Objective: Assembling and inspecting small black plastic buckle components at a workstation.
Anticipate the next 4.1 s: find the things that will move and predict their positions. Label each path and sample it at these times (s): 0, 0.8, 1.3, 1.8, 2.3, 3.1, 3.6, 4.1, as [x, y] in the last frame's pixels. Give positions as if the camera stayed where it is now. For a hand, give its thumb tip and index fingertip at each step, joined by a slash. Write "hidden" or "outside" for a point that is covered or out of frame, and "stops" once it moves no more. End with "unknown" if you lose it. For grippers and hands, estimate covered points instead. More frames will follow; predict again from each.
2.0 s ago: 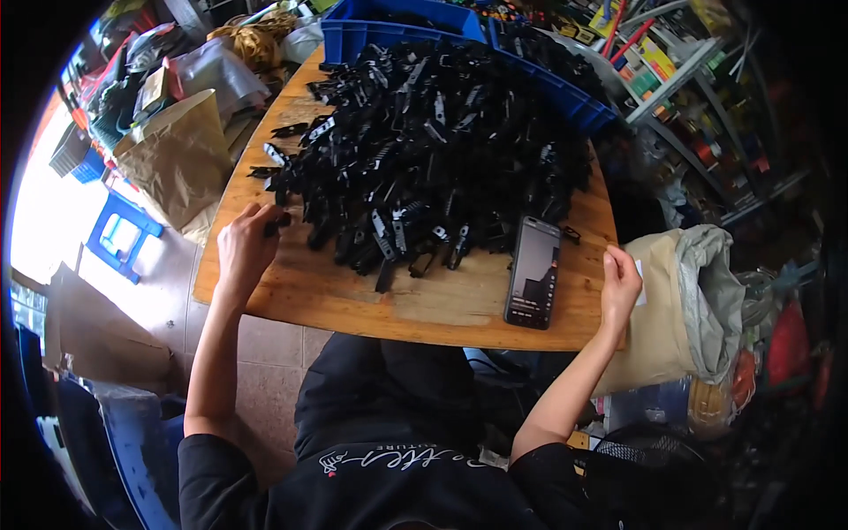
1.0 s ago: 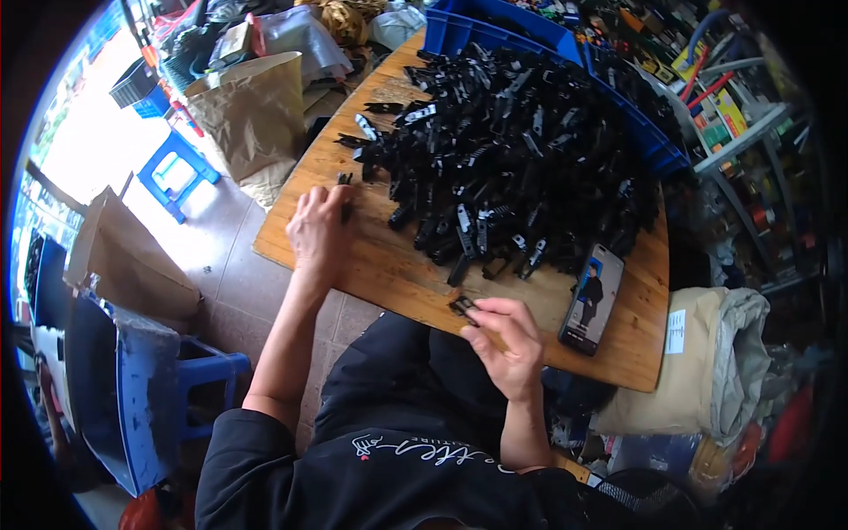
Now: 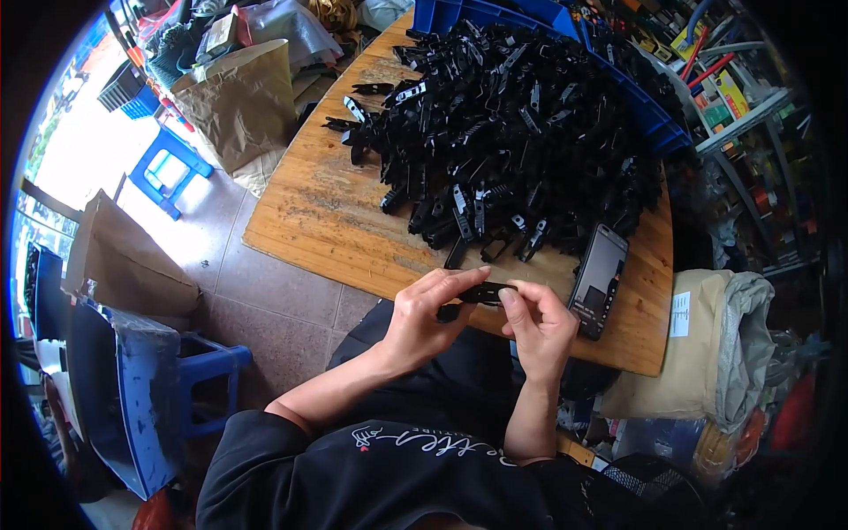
black pistol-shaped plastic body: [466, 297] [417, 260] [456, 287] [415, 279] [306, 107] hidden hidden hidden
black plastic buckle frame: hidden [492, 258] [480, 306] [444, 291] hidden hidden hidden hidden
black pistol-shaped plastic body: [341, 125] [341, 125] [341, 125] [341, 125] [341, 125] [360, 208] [424, 251] [435, 261]
left hand: [473, 305]/[483, 266] [422, 273]/[424, 238] [451, 307]/[470, 263] [430, 280]/[434, 258] [329, 123]/[328, 101] [350, 211]/[355, 161] [417, 265]/[414, 232] [422, 265]/[423, 249]
right hand: [506, 294]/[510, 283] [503, 267]/[505, 262] [494, 293]/[485, 292] [456, 295]/[452, 284] [440, 316]/[447, 297] [576, 263]/[571, 251] [552, 255]/[548, 249] [575, 251]/[575, 242]

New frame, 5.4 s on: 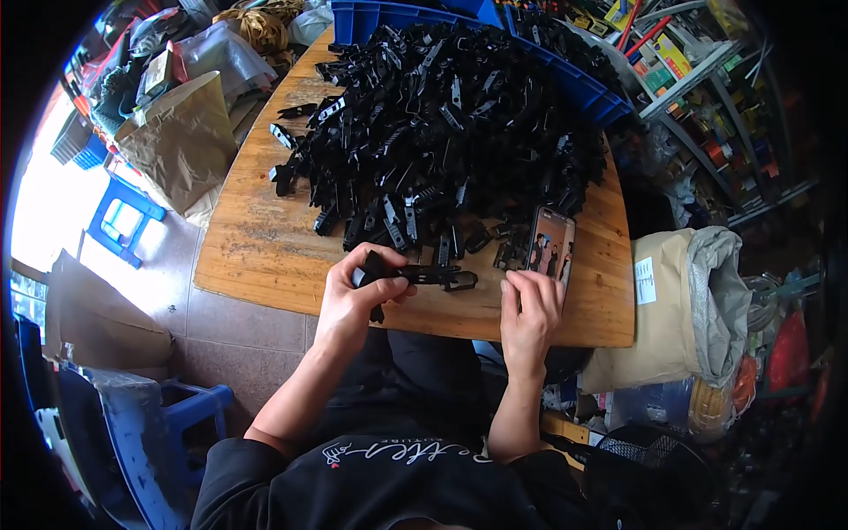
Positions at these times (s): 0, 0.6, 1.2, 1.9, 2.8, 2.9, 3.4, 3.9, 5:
black pistol-shaped plastic body: [401, 274] [399, 278] [378, 264] [385, 270] [377, 273] [377, 274] [375, 272] [316, 275] [360, 281]
small black slotted clip: hidden hidden [490, 261] [455, 298] [452, 296] [452, 300] [463, 287] [635, 231] hidden
left hand: [401, 282]/[399, 265] [390, 287]/[390, 269] [374, 275]/[368, 256] [379, 276]/[375, 259] [373, 279]/[369, 262] [374, 279]/[369, 263] [371, 278]/[365, 261] [317, 281]/[307, 266] [359, 289]/[351, 273]
right hand: [509, 282]/[512, 274] [477, 272]/[481, 251] [494, 277]/[496, 263] [464, 311]/[452, 298] [456, 298]/[469, 277] [457, 300]/[470, 280] [471, 299]/[484, 274] [644, 257]/[641, 233] [498, 294]/[497, 282]

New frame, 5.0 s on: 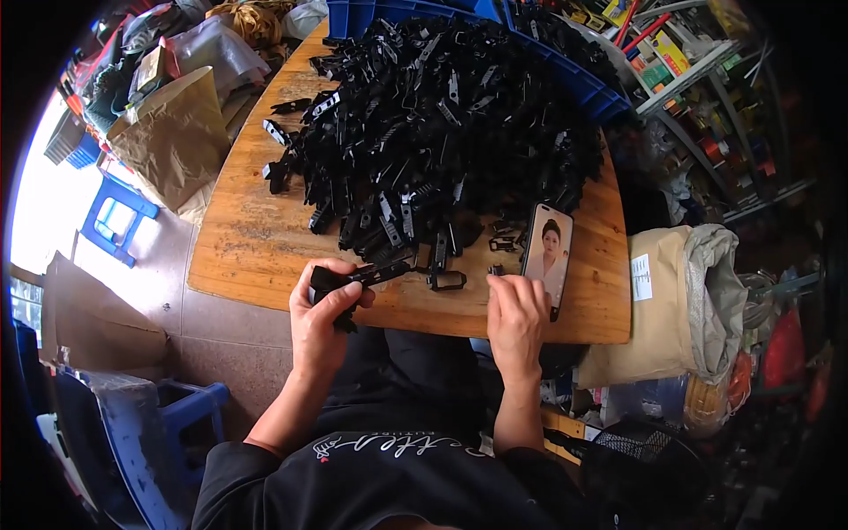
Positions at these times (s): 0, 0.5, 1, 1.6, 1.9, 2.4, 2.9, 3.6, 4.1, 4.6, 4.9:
black pistol-shaped plastic body: [358, 278] [430, 302] [420, 278] [398, 288] [362, 268] [391, 295] [386, 304] [311, 219] hidden hidden hidden
black plastic buckle frame: [448, 281] [448, 281] [447, 282] [446, 284] [446, 285] [429, 312] [420, 316] hidden hidden hidden hidden
small black slotted clip: [497, 272] [486, 267] [485, 292] [438, 285] hidden hidden hidden hidden hidden hidden hidden
small black slotted clip: hidden hidden hidden hidden hidden hidden hidden hidden [451, 279] [419, 313] [428, 312]
black pistol-shaped plastic body: [277, 132] [277, 132] [277, 132] [277, 132] [277, 132] [277, 132] [277, 132] [277, 132] [277, 132] [265, 133] [289, 168]
left hand: [357, 287]/[349, 271] [427, 307]/[423, 290] [426, 285]/[419, 272] [403, 295]/[396, 273] [366, 284]/[361, 257] [400, 310]/[397, 284] [403, 315]/[389, 288] [291, 184]/[321, 182] outside [251, 147]/[260, 128] [291, 187]/[290, 161]
right hand: [497, 291]/[496, 279] [486, 280]/[499, 267] [503, 302]/[505, 286] [453, 290]/[475, 261] [453, 307]/[461, 293] [450, 321]/[439, 300] [421, 339]/[432, 293] [504, 253]/[499, 246] [441, 295]/[451, 285] [426, 324]/[432, 313] [440, 317]/[446, 303]

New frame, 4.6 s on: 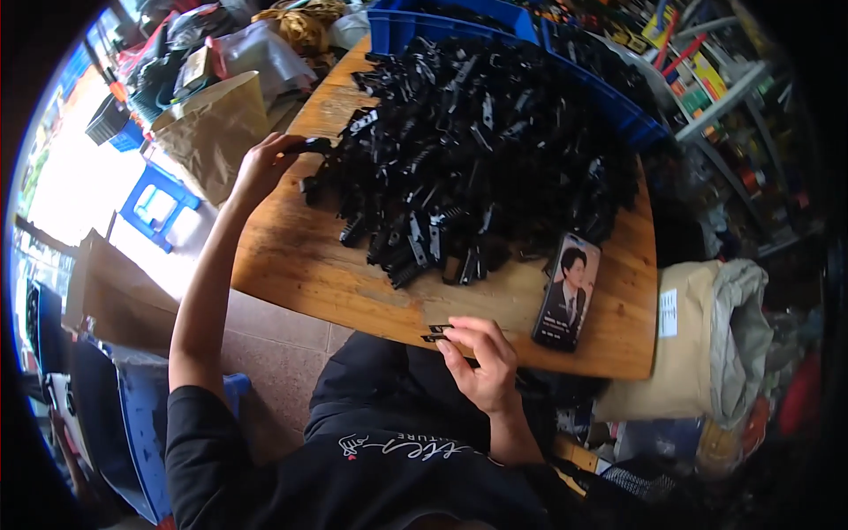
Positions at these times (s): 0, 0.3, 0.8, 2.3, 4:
small black slotted clip: [439, 333] [448, 333] [479, 319] hidden hidden
black pistol-shaped plastic body: [307, 146] [326, 184] [451, 323] [433, 313] hidden
left hand: [294, 157]/[303, 140] [328, 201]/[328, 177] [451, 337]/[463, 307] [431, 334]/[444, 302] [323, 251]/[316, 224]
right hand: [445, 343]/[451, 334] [459, 338]/[465, 326] [487, 320]/[498, 312] [457, 339]/[463, 321] [446, 346]/[453, 321]

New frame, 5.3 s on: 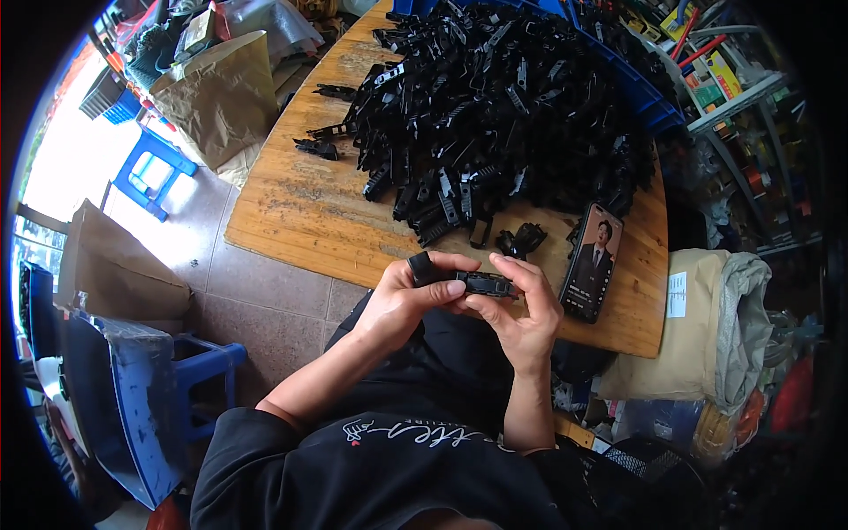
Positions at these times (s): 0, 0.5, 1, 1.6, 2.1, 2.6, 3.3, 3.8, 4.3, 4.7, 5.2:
black pistol-shaped plastic body: [450, 277] [439, 275] [429, 256] [429, 273] [292, 165] hidden hidden hidden hidden hidden hidden
black plastic buckle frame: [509, 245] [509, 245] [514, 267] [465, 282] hidden hidden hidden hidden hidden hidden hidden
black pistol-shaped plastic body: [318, 148] [318, 148] [318, 148] [318, 148] [318, 148] [312, 150] [313, 221] [363, 248] [370, 256] [373, 256] [377, 259]
black plastic buckle frame: [529, 237] [529, 237] [529, 237] [529, 237] [529, 237] [526, 237] [523, 254] [487, 266] stops
left hand: [459, 287]/[470, 265] [443, 282]/[452, 264] [431, 274]/[440, 238] [444, 288]/[442, 257] [324, 167]/[320, 151] [310, 166]/[304, 153] [333, 244]/[325, 208] [366, 267]/[359, 239] [371, 273]/[364, 247] [374, 273]/[365, 247] [380, 276]/[372, 249]
right hand: [471, 298]/[503, 257] [508, 278]/[526, 253] [522, 272]/[519, 259] [500, 280]/[495, 265] [403, 306]/[415, 269] [529, 244]/[544, 229] [531, 271]/[540, 253] [517, 257]/[520, 249] [536, 240]/[541, 238] [536, 243]/[543, 242] [538, 244]/[545, 249]

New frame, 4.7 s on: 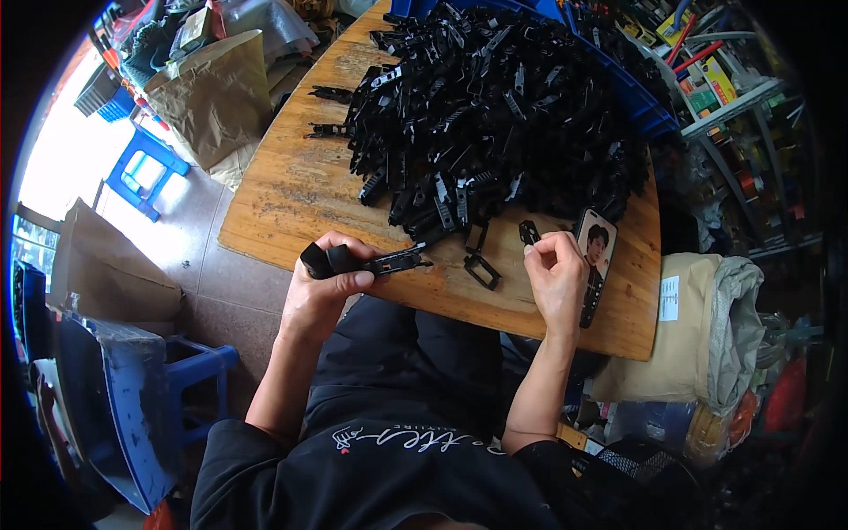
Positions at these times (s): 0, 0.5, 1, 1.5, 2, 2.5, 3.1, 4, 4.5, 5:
black pistol-shaped plastic body: [368, 262] [372, 265] [382, 271] [383, 271] [382, 272] [384, 274] [407, 288] [392, 287] [388, 288] [383, 286]
black plastic buckle frame: [482, 270] [482, 270] [482, 270] [482, 270] [482, 270] [482, 270] [482, 270] [480, 268] [478, 273] [449, 278]
small black slotted clip: [530, 235] [526, 235] [513, 241] [503, 246] [516, 233] [510, 238] stops
left hand: [369, 279]/[360, 252] [375, 282]/[367, 255] [383, 285]/[377, 259] [384, 285]/[378, 257] [382, 289]/[376, 260] [385, 290]/[379, 262] [407, 304]/[400, 276] [395, 303]/[392, 277] [393, 305]/[388, 276] [388, 305]/[384, 275]
right hand: [530, 248]/[537, 248] [532, 250]/[539, 254] [517, 251]/[526, 243] [512, 242]/[524, 245] [525, 246]/[531, 245] [515, 249]/[529, 252] [515, 261]/[528, 266] [484, 280]/[492, 257] [476, 287]/[488, 263] [487, 267]/[499, 264]

